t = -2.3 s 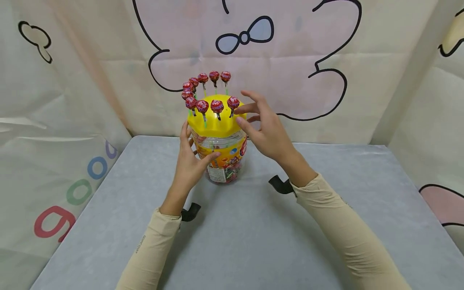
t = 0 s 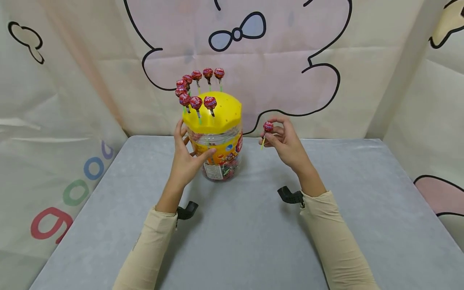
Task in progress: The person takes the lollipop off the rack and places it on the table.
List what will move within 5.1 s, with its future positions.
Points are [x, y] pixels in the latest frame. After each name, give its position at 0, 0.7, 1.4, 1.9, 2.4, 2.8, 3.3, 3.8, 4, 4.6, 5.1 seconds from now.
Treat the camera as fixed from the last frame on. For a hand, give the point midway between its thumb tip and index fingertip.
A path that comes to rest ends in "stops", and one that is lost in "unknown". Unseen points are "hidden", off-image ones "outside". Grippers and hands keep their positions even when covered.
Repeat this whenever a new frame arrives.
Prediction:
red lollipop with yellow stick: [268, 130] [264, 136] [266, 138] [266, 147] [263, 154] [264, 158] [265, 156] [261, 154] stops
right hand: [271, 127] [266, 133] [267, 137] [266, 145] [264, 154] [265, 159] [268, 159] [269, 151] [257, 139] [244, 138] [243, 137]

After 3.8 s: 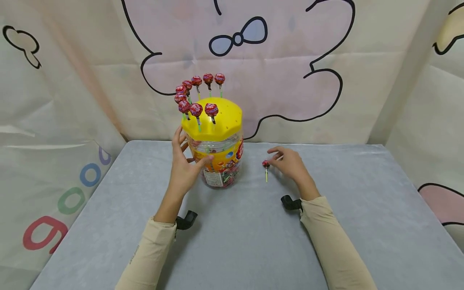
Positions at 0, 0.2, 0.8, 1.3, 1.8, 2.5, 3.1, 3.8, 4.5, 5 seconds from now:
red lollipop with yellow stick: [212, 113] [212, 113] [216, 113] [219, 113] [224, 110] [229, 107] [231, 106] [229, 105] [236, 100] [253, 123]
red lollipop with green stick: [196, 113] [196, 113] [200, 114] [204, 114] [208, 114] [217, 113] stops
left hand: [199, 139] [193, 135] [197, 138] [197, 136] stops
right hand: [271, 157] [258, 146] [244, 144] [244, 143] [243, 142] [246, 142] [249, 140] [232, 108] [234, 99] [252, 122]

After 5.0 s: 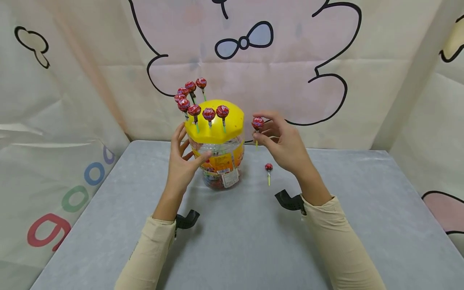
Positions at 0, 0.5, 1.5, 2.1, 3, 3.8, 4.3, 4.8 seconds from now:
red lollipop with yellow stick: [257, 126] [272, 145] [281, 147] [281, 150] [285, 158] [284, 169] stops
right hand: [256, 126] [271, 144] [278, 145] [277, 151] [283, 157] [283, 168] stops

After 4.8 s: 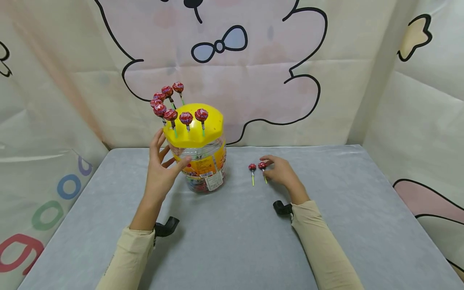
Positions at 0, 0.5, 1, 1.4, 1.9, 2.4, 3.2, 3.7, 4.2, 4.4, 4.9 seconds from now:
red lollipop with green stick: [202, 118] [202, 118] [202, 118] [202, 118] [208, 115] [209, 114] [211, 112] [215, 110] stops
right hand: [266, 167] [266, 168] [270, 156] [234, 145] [224, 143] [224, 143] [223, 144] [224, 144] [228, 137] [229, 118] [218, 108]

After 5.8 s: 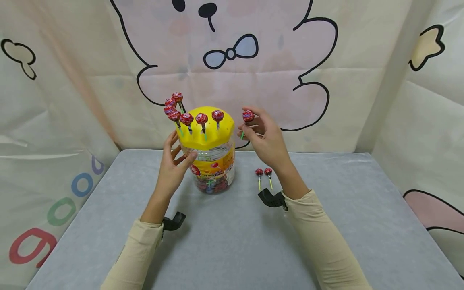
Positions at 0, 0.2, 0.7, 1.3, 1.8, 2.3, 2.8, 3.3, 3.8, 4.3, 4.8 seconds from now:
red lollipop with green stick: [248, 120] [254, 127] [264, 141] [273, 140] [276, 140] [277, 142] [278, 142] [278, 143] [278, 143] [278, 145] [278, 149]
right hand: [246, 117] [253, 125] [263, 138] [273, 138] [276, 136] [276, 137] [277, 138] [277, 139] [277, 139] [278, 142] [279, 146]

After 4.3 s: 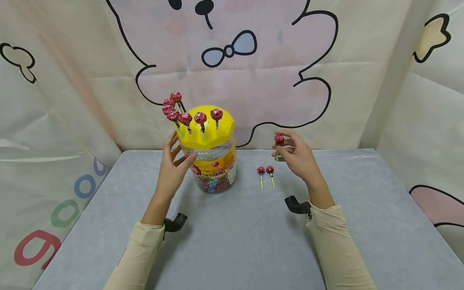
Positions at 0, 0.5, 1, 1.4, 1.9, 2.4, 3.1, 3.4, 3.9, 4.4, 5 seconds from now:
red lollipop with green stick: [279, 143] [279, 147] [279, 154] [281, 158] [281, 162] [281, 162] [283, 168] stops
right hand: [279, 140] [280, 144] [281, 152] [282, 156] [282, 159] [283, 158] [284, 167] [284, 169] [280, 159] [237, 157] [237, 155]

